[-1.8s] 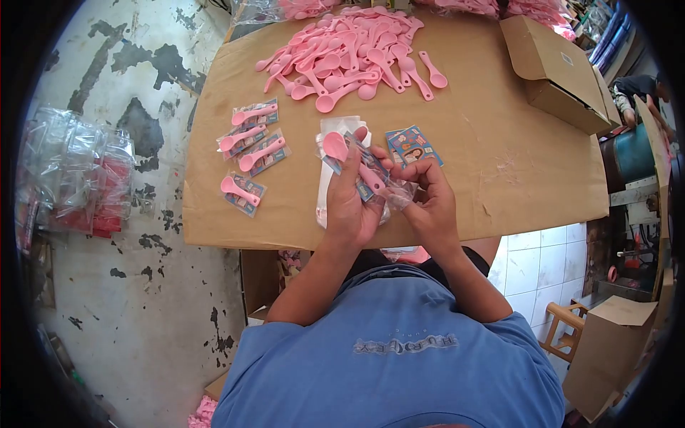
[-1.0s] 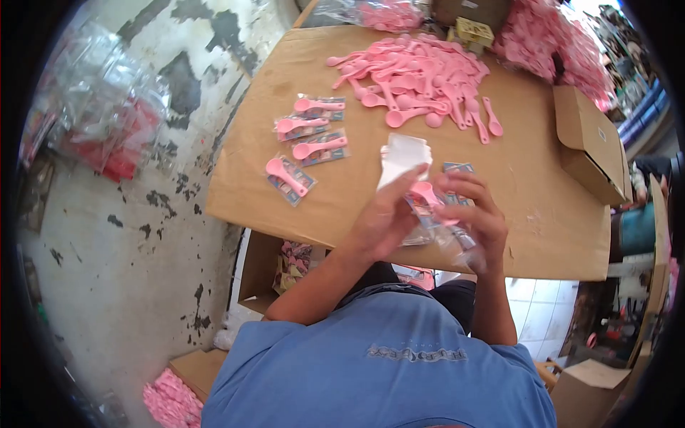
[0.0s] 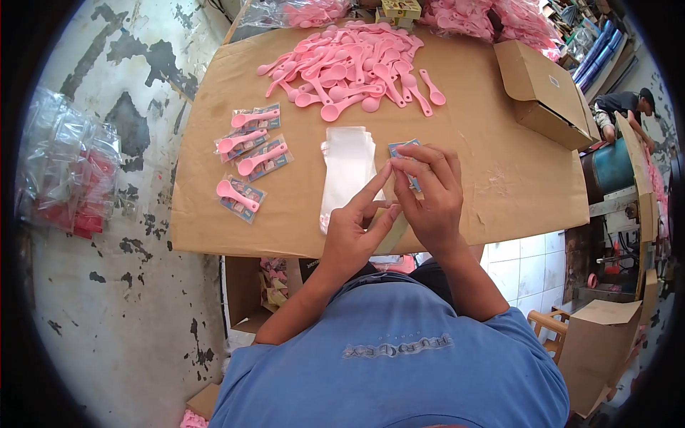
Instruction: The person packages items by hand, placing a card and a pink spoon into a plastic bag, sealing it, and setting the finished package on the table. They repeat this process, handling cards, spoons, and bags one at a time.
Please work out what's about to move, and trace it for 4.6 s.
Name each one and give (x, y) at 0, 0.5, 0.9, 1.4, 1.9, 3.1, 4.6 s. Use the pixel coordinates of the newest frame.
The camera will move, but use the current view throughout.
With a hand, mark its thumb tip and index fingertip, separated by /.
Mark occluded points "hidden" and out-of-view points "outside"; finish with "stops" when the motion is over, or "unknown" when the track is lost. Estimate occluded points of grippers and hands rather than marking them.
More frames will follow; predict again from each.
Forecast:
pink plastic spoon: (382, 195) (383, 200) (381, 192) (384, 193) (379, 187) (385, 184) (295, 162)
blue printed card: (390, 231) (382, 226) (381, 218) (385, 217) (382, 211) (385, 207) (295, 167)
clear plastic bag: (390, 221) (383, 218) (382, 213) (385, 213) (382, 211) (385, 207) (297, 163)
left hand: (396, 211)/(384, 166) (387, 205)/(379, 170) (388, 196)/(384, 172) (364, 197)/(369, 181) (362, 193)/(362, 174) (372, 188)/(371, 167) (293, 176)/(292, 154)
right hand: (400, 174)/(400, 160) (457, 156)/(462, 138) (420, 184)/(416, 173) (413, 186)/(402, 180) (396, 201)/(402, 174) (430, 177)/(425, 157) (395, 191)/(395, 181)

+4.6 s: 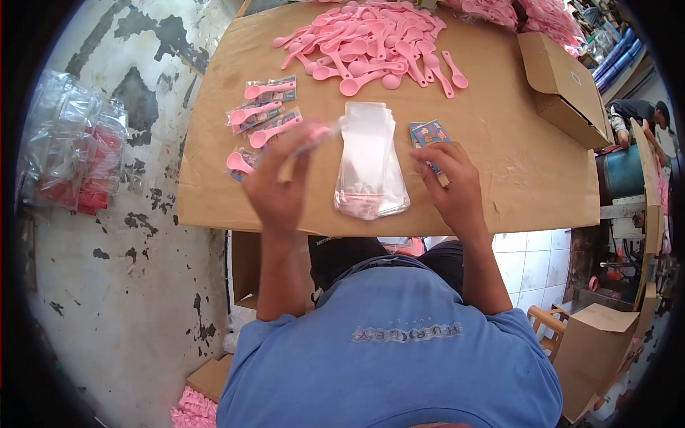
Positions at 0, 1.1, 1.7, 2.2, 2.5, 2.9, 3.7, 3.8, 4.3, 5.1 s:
pink plastic spoon: (311, 136) (262, 110) stops
blue printed card: (310, 140) (265, 116) stops
clear plastic bag: (314, 137) (262, 115) stops
blue printed card: (431, 138) (431, 138) (456, 135) (462, 134) (468, 132) (466, 136) (492, 130) (499, 126) (419, 182) (400, 177)
clear plastic bag: (367, 160) (359, 184) (376, 175) (363, 167) (361, 161) (361, 175) (354, 173) (354, 170) (347, 151) (377, 164)
left hand: (311, 149)/(312, 125) (361, 162)/(372, 158) (367, 155)/(378, 152) (347, 162)/(353, 138) (362, 172)/(351, 134) (369, 181)/(360, 146) (357, 178)/(355, 150) (353, 175)/(352, 149) (360, 152)/(344, 126) (385, 168)/(382, 135)
right hand: (416, 171)/(416, 161) (422, 167)/(431, 153) (461, 143)/(466, 142) (474, 138)/(470, 141) (475, 138)/(472, 136) (479, 137)/(469, 133) (496, 138)/(484, 123) (507, 139)/(496, 125) (433, 182)/(428, 174) (426, 185)/(421, 172)

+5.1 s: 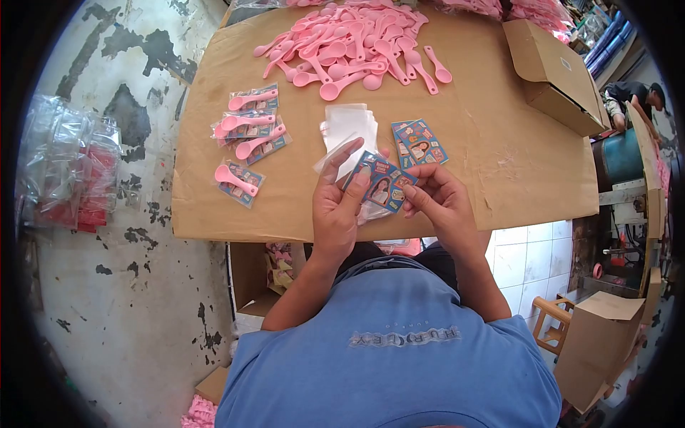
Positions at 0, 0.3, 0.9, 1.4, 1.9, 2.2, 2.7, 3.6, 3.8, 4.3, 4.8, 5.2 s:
pink plastic spoon: (421, 70) (421, 70) (421, 70) (421, 70) (421, 70) (417, 68) (425, 80) (360, 170) (345, 159) (335, 158) (418, 162) (374, 180)
blue printed card: (380, 181) (354, 166) (359, 182) (344, 170) (279, 182) (279, 207) (322, 198) (326, 145) (347, 161) (343, 164) (406, 181) (375, 206)
clear plastic bag: (351, 171) (358, 172) (367, 185) (352, 177) (286, 186) (290, 213) (329, 206) (342, 157) (353, 167) (344, 167) (408, 178) (377, 194)
pink plastic spoon: (439, 66) (439, 66) (439, 66) (439, 66) (439, 66) (439, 66) (454, 81) stops
left hand: (363, 173)/(359, 140) (369, 178)/(365, 144) (343, 161)/(323, 114) (339, 154)/(344, 124) (253, 167)/(266, 147) (257, 190)/(268, 171) (304, 179)/(318, 158) (300, 131)/(320, 106) (320, 140)/(343, 118) (332, 137)/(355, 121) (348, 157)/(372, 138) (377, 185)/(369, 149)
right hand: (408, 187)/(403, 174) (388, 176)/(389, 164) (381, 188)/(383, 184) (370, 181)/(387, 171) (417, 66)/(423, 57) (427, 81)/(431, 73) (448, 99)/(449, 89) (401, 195)/(392, 176) (394, 190)/(395, 165) (420, 210)/(408, 197) (407, 189)/(410, 152) (404, 178)/(414, 144)

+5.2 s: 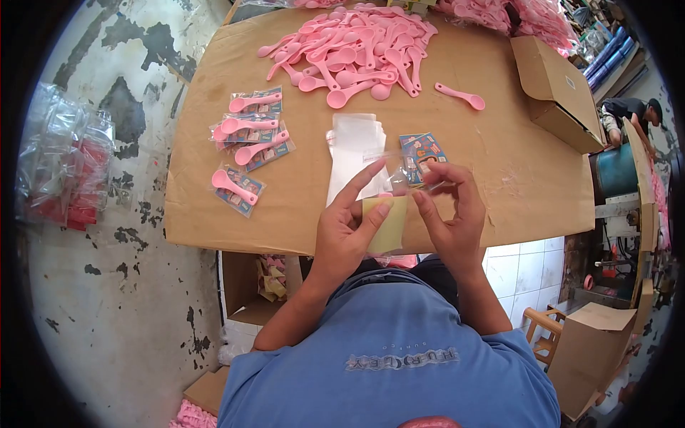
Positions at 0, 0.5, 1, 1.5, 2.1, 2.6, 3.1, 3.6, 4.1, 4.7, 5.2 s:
pink plastic spoon: (384, 196) (377, 199) (371, 202) (374, 202) (396, 216) (343, 190) (291, 166) (245, 118) stops
blue printed card: (385, 224) (398, 241) (374, 228) (377, 225) (395, 239) (394, 242) (293, 170) (249, 121) stops
clear plastic bag: (387, 211) (398, 229) (374, 221) (378, 222) (395, 233) (394, 237) (296, 167) (247, 118) stops
left hand: (390, 203)/(381, 164) (406, 230)/(396, 175) (376, 212)/(372, 181) (376, 211)/(377, 189) (382, 223)/(387, 208) (375, 236)/(372, 214) (290, 186)/(285, 160) (284, 186)/(286, 170) (317, 179)/(341, 197) (352, 198)/(354, 190) (355, 215)/(355, 197)
right hand: (417, 196)/(430, 162) (412, 180)/(414, 168) (517, 168)/(520, 166) (404, 201)/(396, 192) (427, 210)/(421, 209) (419, 232)/(421, 227) (399, 221)/(401, 194) (362, 202)/(362, 190) (374, 184)/(374, 178) (386, 166)/(390, 157) (380, 183)/(383, 157)

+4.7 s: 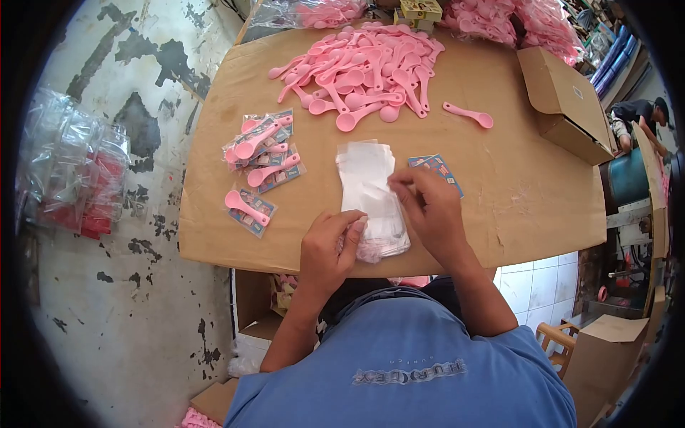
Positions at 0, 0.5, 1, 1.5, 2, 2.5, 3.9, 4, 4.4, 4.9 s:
blue printed card: (438, 171) (438, 171) (438, 171) (438, 171) (438, 171) (450, 168) (388, 207) (389, 207) (393, 234) (356, 222)
clear plastic bag: (370, 201) (366, 210) (345, 230) (377, 236) (377, 232) (367, 219) (396, 218) (399, 217) (402, 242) (365, 234)
left hand: (360, 222)/(362, 214) (363, 238)/(363, 221) (347, 230)/(366, 219) (375, 222)/(395, 209) (371, 213)/(383, 195) (373, 206)/(376, 188) (394, 211)/(392, 188) (395, 212)/(390, 184) (371, 203)/(353, 160) (355, 202)/(361, 178)
right hand: (393, 191)/(397, 182) (388, 207)/(390, 182) (379, 241)/(354, 214) (421, 251)/(406, 216) (444, 211)/(452, 189) (459, 177)/(462, 175) (416, 213)/(418, 203) (413, 213)/(413, 203) (408, 240)/(407, 233) (389, 242)/(401, 227)

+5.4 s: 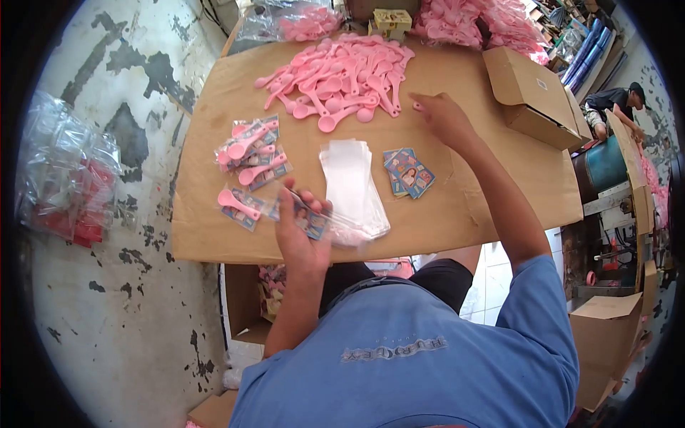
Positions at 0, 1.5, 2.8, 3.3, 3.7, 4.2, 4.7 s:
pink plastic spoon: (422, 108) (322, 189) (374, 190) (400, 208) (392, 218) (381, 220) (389, 220)
blue printed card: (302, 216) (329, 197) (379, 216) (401, 229) (390, 235) (376, 242) (387, 241)
clear plastic bag: (314, 220) (341, 198) (379, 206) (402, 218) (394, 226) (378, 232) (391, 231)
left hand: (277, 193)/(288, 181) (310, 174)/(323, 158) (376, 196)/(373, 171) (399, 213)/(390, 171) (392, 222)/(380, 180) (381, 224)/(376, 186) (389, 225)/(383, 191)
right hand: (424, 111)/(417, 101) (365, 203)/(375, 186) (394, 204)/(400, 174) (407, 180)/(408, 168) (423, 164)/(425, 158) (392, 189)/(391, 179) (441, 165)/(445, 157)

